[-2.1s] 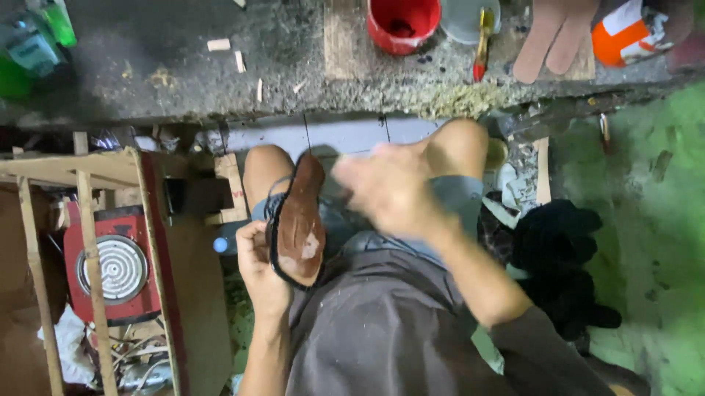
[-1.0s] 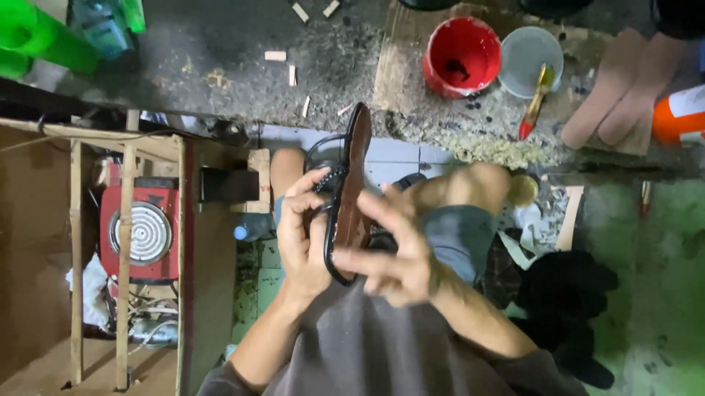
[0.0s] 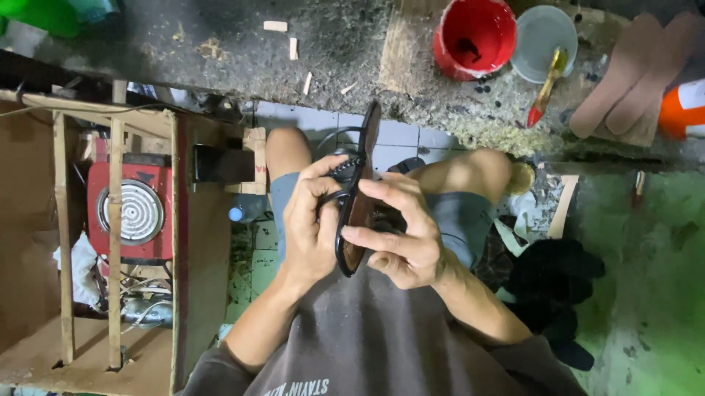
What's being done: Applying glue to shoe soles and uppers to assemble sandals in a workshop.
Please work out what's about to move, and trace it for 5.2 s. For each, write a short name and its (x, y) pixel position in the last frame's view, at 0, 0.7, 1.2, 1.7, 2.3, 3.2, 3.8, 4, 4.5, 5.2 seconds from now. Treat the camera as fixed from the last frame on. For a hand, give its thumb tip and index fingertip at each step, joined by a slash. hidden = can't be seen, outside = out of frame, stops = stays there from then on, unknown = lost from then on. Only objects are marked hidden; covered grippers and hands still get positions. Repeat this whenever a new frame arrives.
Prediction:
black strappy sandal: (358, 191) (350, 200) (355, 215) (350, 209) (356, 203) (376, 217) (395, 230) (397, 237) (401, 238) (392, 229)
left hand: (324, 194)/(342, 194) (324, 191)/(337, 190) (335, 191)/(348, 189) (332, 185)/(337, 184) (339, 173)/(344, 170) (385, 179)/(388, 168) (389, 178)/(393, 162) (389, 180)/(391, 161) (391, 179)/(391, 155) (382, 183)/(378, 148)
right hand: (378, 266)/(346, 236) (369, 242)/(345, 216) (362, 247)/(345, 210) (439, 124)/(436, 84) (428, 166)/(410, 144) (374, 244)/(347, 207) (389, 234)/(354, 197) (374, 230)/(336, 195) (380, 222)/(341, 186) (395, 247)/(358, 222)

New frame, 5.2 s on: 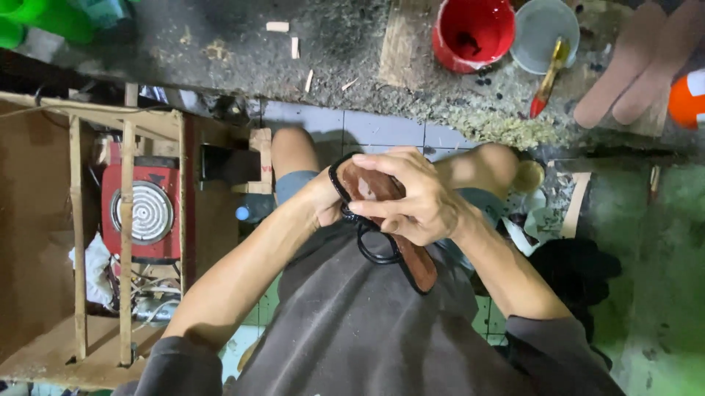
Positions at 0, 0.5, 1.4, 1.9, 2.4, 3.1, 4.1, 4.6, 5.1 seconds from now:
black strappy sandal: (388, 220) (377, 209) (303, 140) (341, 146) (342, 164) (334, 165) (283, 203) (304, 189) outside
left hand: (377, 174)/(372, 141) (371, 176)/(364, 136) (264, 156)/(272, 143) (305, 173)/(290, 173) (307, 195)/(305, 199) (313, 183)/(330, 180) (253, 204)/(249, 185) (252, 200)/(237, 179) (329, 178)/(327, 181)
right hand: (388, 234)/(352, 212) (368, 212)/(338, 184) (493, 43)/(478, 81) (354, 233)/(333, 193) (351, 235)/(327, 200) (366, 288)/(341, 247) (420, 213)/(411, 206) (440, 269)/(443, 275) outside

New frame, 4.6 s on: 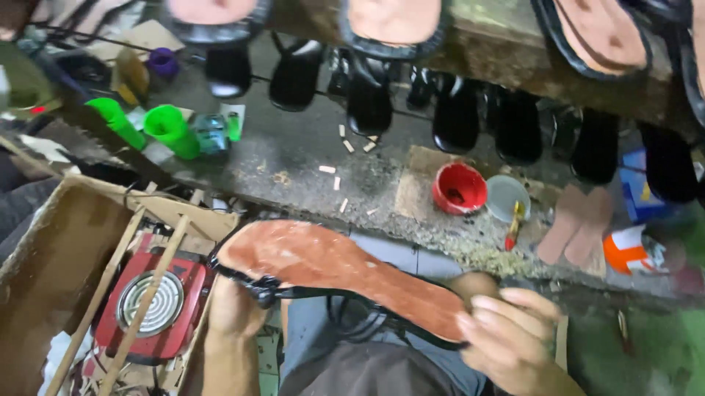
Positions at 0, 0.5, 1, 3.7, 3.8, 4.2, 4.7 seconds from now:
black strappy sandal: (339, 275) outside outside hidden hidden hidden hidden
left hand: (274, 290)/(266, 270) (338, 284)/(336, 287) (327, 292)/(329, 289) (325, 292)/(328, 289) (325, 293)/(327, 290) (327, 291)/(330, 287) (333, 292)/(335, 288)
right hand: (460, 323)/(464, 323) (492, 145)/(477, 133) outside unknown

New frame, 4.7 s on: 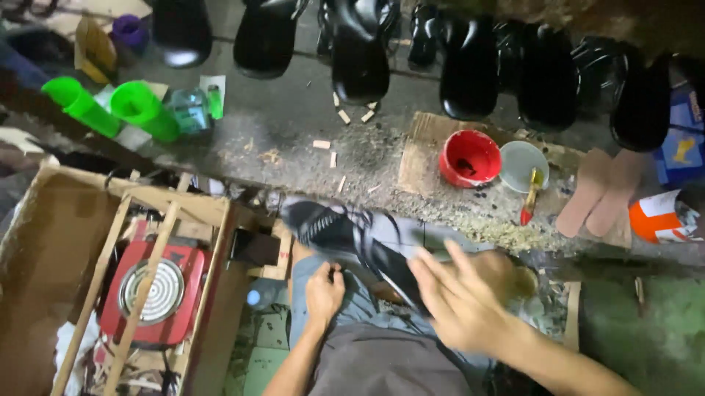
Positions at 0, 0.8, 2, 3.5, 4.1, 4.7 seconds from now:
black strappy sandal: (366, 244) (352, 166) (352, 166) (387, 229) (373, 228) (378, 228)
left hand: (336, 274)/(338, 270) (330, 276)/(332, 273) (330, 274)/(333, 272) (358, 218)/(375, 212) (345, 217)/(358, 211) (352, 217)/(372, 215)
right hand: (431, 297)/(423, 269) (399, 229)/(424, 190) (399, 261)/(416, 239) (426, 235)/(447, 203) (394, 260)/(413, 231) (389, 261)/(396, 240)

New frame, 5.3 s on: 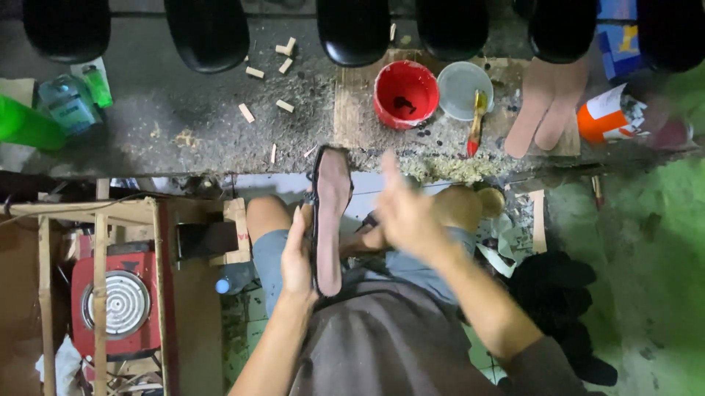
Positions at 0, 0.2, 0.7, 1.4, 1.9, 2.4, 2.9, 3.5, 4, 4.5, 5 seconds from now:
black strappy sandal: (329, 220) (327, 223) (323, 252) (337, 264) (337, 262) (334, 262) (315, 256) (326, 261) (324, 260) (311, 259) (319, 258)
left hand: (300, 203)/(323, 195) (293, 202)/(312, 204) (285, 225)/(305, 192) (313, 253)/(337, 213) (320, 247)/(344, 210) (323, 246)/(339, 215) (280, 235)/(311, 211) (295, 249)/(318, 211) (303, 251)/(327, 218) (270, 239)/(304, 211) (267, 237)/(304, 205)
right hand: (369, 198)/(378, 153) (410, 102)/(415, 81) (427, 153)/(408, 155) (368, 233)/(354, 202) (362, 240)/(352, 211) (355, 247)/(347, 219) (403, 98)/(408, 74) (362, 233)/(341, 202) (356, 248)/(338, 222) (394, 111)/(389, 98) (381, 192)/(362, 173)

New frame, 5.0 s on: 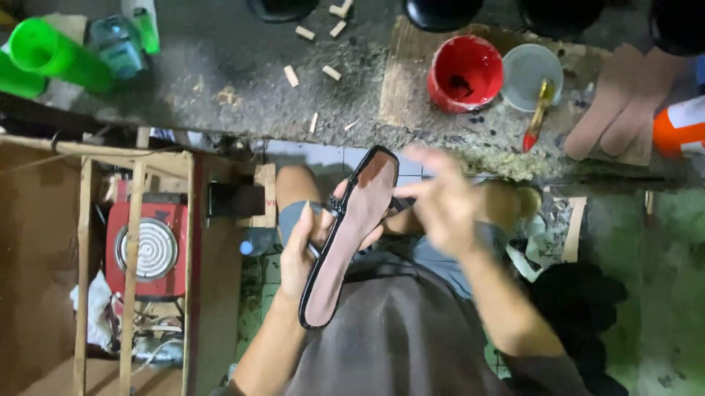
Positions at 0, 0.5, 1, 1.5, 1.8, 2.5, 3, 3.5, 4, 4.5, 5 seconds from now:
left hand: (300, 208)/(340, 181) (325, 213)/(361, 183) (329, 214)/(363, 188) (334, 214)/(366, 188) (336, 217)/(368, 191) (335, 222)/(366, 196) (335, 222)/(362, 197) (323, 207)/(358, 186) (328, 218)/(359, 189) (304, 205)/(335, 184) (294, 199)/(338, 176)
right hand: (424, 178)/(408, 155) (385, 236)/(370, 204) (373, 246)/(366, 216) (377, 242)/(364, 213) (381, 240)/(369, 213) (377, 237)/(369, 209) (380, 228)/(367, 206) (451, 280)/(458, 228) (372, 238)/(363, 206) (445, 105)/(440, 89) (433, 158)/(425, 138)

